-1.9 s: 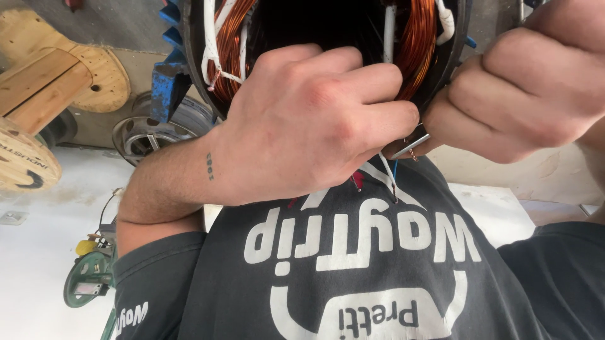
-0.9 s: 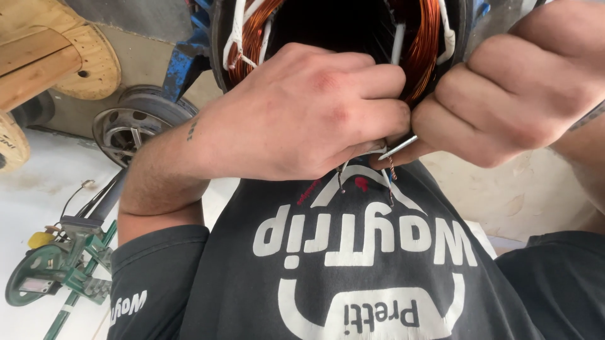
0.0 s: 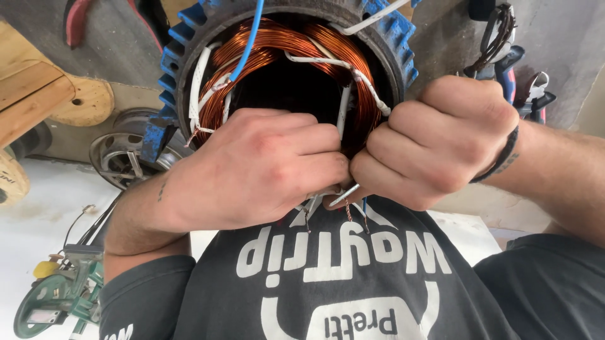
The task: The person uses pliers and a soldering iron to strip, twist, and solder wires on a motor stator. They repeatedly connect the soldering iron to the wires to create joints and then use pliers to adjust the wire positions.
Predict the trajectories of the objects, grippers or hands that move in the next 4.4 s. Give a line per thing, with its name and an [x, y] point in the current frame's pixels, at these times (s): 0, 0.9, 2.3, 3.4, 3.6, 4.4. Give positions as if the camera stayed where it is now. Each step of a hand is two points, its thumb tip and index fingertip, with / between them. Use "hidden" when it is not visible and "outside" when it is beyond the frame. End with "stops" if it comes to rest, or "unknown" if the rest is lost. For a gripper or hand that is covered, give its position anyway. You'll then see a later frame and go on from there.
small knife with steel blade: [348, 193] [346, 196] [353, 199] [359, 202] [356, 200] [364, 197]
white-sleeved copper lead wire: [340, 125] [340, 137] [339, 132] [341, 127] [343, 124] [347, 122]
left hand: [322, 180]/[326, 177] [320, 182]/[322, 181] [318, 183]/[312, 183] [335, 195]/[316, 186] [337, 196]/[321, 186] [338, 188]/[325, 184]
right hand: [394, 155]/[406, 153] [385, 156]/[403, 157] [387, 155]/[399, 157] [387, 162]/[409, 166] [384, 156]/[412, 167] [383, 164]/[428, 185]

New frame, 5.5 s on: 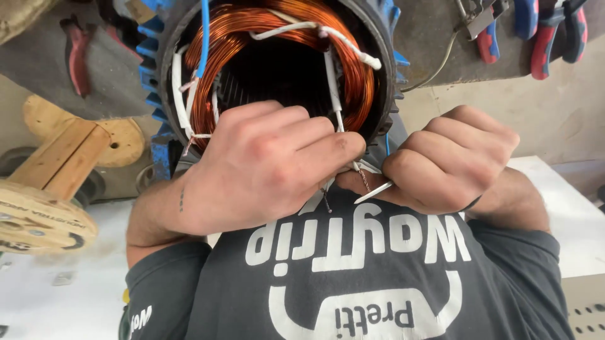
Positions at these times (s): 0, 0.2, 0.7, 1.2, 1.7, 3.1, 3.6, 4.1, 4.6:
small knife with steel blade: [377, 191] [417, 228] [373, 207] [351, 164] [352, 175] [358, 167] [370, 114] [350, 161] [346, 168]
white-sleeved copper lead wire: [338, 115] [327, 115] [325, 113] [314, 112] [325, 112] [311, 117] [316, 125] [303, 109] [305, 102]
left hand: [333, 167]/[353, 147] [333, 156]/[347, 141] [337, 156]/[343, 143] [328, 158]/[329, 147] [333, 158]/[336, 148] [335, 168]/[341, 144] [346, 169]/[333, 156] [332, 163]/[316, 134] [329, 162]/[316, 124]
right hand: [352, 168]/[416, 165] [363, 198]/[431, 182] [346, 184]/[407, 172] [322, 181]/[380, 154] [340, 185]/[402, 173] [371, 145]/[366, 139] [378, 123]/[391, 123] [360, 135]/[369, 135] [360, 132]/[370, 144]

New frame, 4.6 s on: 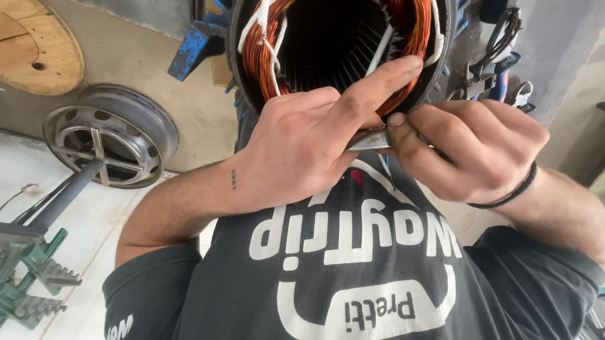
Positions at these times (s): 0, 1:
small knife with steel blade: [376, 141] [426, 114]
white-sleeved copper lead wire: [372, 66] [369, 84]
left hand: [351, 138]/[388, 81] [367, 139]/[400, 82]
right hand: [403, 112]/[410, 124] [421, 118]/[431, 119]

